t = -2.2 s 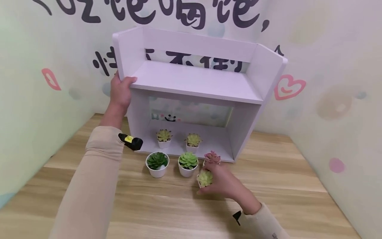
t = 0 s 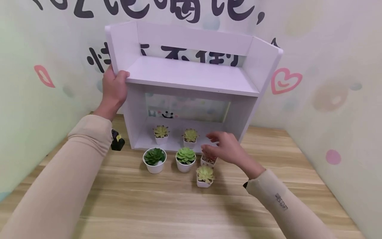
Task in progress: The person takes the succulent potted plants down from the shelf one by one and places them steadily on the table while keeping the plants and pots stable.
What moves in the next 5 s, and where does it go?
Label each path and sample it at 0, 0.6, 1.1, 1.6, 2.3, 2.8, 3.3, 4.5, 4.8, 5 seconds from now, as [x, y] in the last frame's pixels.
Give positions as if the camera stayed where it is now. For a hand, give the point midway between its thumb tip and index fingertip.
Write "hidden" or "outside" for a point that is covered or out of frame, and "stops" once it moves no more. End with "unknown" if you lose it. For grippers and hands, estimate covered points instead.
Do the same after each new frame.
yellow-green succulent in square white pot: [190, 137] [190, 137] [190, 137] [190, 138] [191, 138] [191, 135] [190, 135] [183, 166] [181, 172] [179, 173]
left hand: [123, 66] [121, 54] [121, 58] [121, 60] [123, 61] [122, 63] [122, 66] [120, 65] stops
right hand: [203, 142] [195, 134] [190, 135] [190, 139] [190, 139] [191, 135] [190, 136] [184, 168] [182, 173] [180, 174]

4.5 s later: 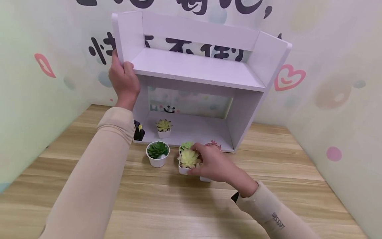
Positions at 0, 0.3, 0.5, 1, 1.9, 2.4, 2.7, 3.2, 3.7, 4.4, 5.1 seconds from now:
yellow-green succulent in square white pot: [188, 161] [186, 166] [184, 168] [185, 168] [186, 172] stops
right hand: [189, 163] [187, 167] [184, 168] [184, 169] [186, 172] [191, 176] [191, 177] [189, 174] [190, 171] [169, 147] [170, 128]

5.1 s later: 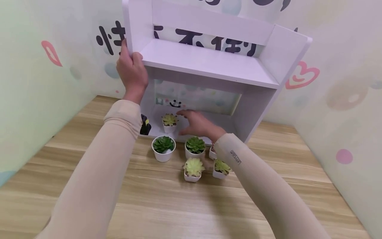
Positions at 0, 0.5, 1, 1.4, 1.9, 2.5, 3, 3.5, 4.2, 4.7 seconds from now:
yellow-green succulent in square white pot: [169, 122] [169, 122] [169, 123] [170, 125] [172, 127] [176, 130] [178, 129] [179, 126] [176, 132] [169, 146]
right hand: [177, 123] [170, 122] [169, 123] [170, 125] [173, 129] [177, 134] [178, 131] [179, 128] [176, 135] [169, 150]

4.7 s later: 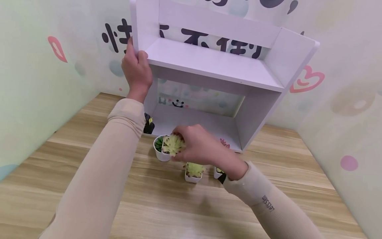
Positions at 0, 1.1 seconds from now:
yellow-green succulent in square white pot: [173, 146] [162, 170]
right hand: [171, 149] [164, 171]

